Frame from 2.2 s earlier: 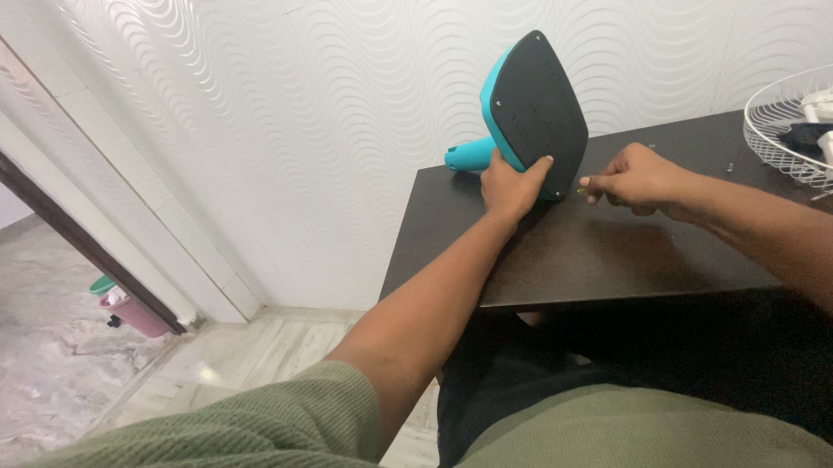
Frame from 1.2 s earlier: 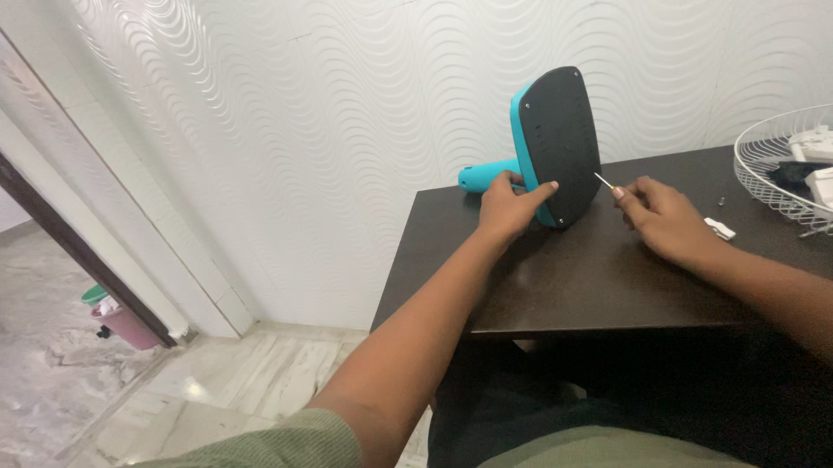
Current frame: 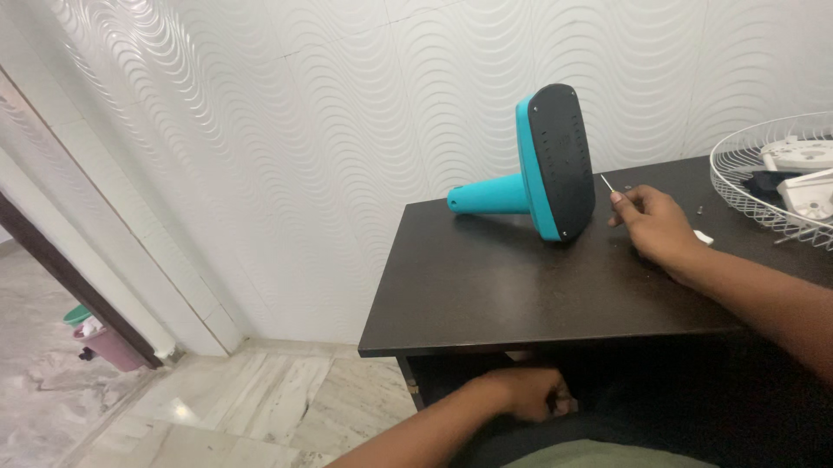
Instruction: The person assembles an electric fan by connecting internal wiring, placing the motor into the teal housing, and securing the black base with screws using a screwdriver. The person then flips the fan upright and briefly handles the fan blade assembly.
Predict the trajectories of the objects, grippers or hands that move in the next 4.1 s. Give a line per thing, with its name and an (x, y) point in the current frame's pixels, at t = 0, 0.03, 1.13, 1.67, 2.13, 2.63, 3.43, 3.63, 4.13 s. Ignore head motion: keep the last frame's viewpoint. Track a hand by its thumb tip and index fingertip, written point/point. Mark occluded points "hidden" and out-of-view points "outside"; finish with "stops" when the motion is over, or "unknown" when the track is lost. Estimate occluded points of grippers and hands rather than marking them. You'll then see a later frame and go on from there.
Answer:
teal fan stand with black base plate: (547, 169) (547, 169) (547, 169) (543, 166) (539, 160) (531, 166) (533, 159) (528, 170) (529, 192)
yellow-handled screwdriver: (618, 199) (616, 197) (618, 198) (607, 217) (597, 230) (576, 240) (586, 231) (593, 250) (618, 250)
left hand: (556, 422)/(569, 418) (556, 424)/(569, 421) (529, 151)/(498, 154) (554, 197)/(526, 177) (553, 204)/(523, 194) (548, 206)/(514, 202) (521, 209)/(498, 190) (503, 216)/(494, 189) (481, 218)/(489, 190)
right hand: (614, 196)/(617, 210) (613, 196)/(617, 210) (613, 198)/(617, 207) (591, 222)/(597, 214) (584, 234)/(587, 229) (568, 245)/(573, 241) (581, 231)/(587, 229) (587, 262)/(601, 249) (613, 267)/(619, 247)

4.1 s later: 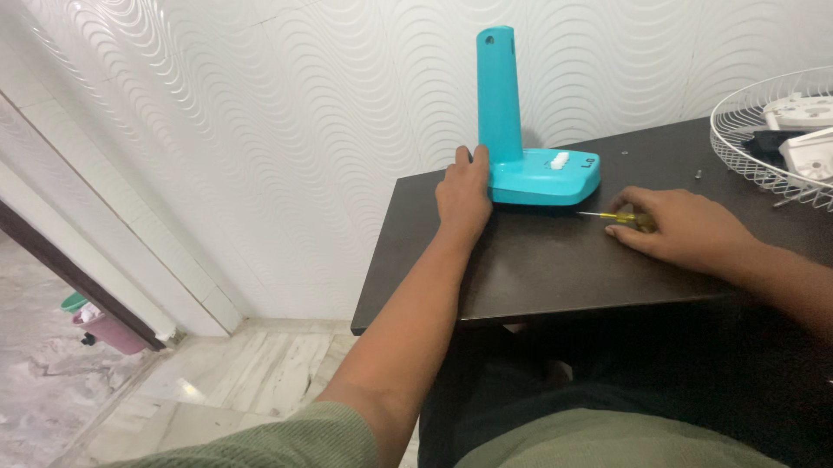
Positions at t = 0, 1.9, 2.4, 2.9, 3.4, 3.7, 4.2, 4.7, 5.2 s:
teal fan stand with black base plate: (523, 159) (513, 159) (521, 162) (514, 164) (514, 164) (514, 164) (514, 164) (519, 168) (530, 128)
yellow-handled screwdriver: (618, 217) (643, 220) stops
metal fan motor with shaft and wires: hidden outside outside outside (613, 155) (563, 180) (482, 145) (467, 154) (428, 141)
left hand: (474, 189)/(481, 159) (613, 174)/(609, 155) (539, 182)/(532, 166) (544, 204)/(538, 183) (566, 207)/(550, 159) (584, 219)/(564, 153) (512, 150)/(478, 139) (493, 147)/(462, 149) (456, 133)/(415, 134)
right hand: (612, 234)/(619, 213) outside unknown

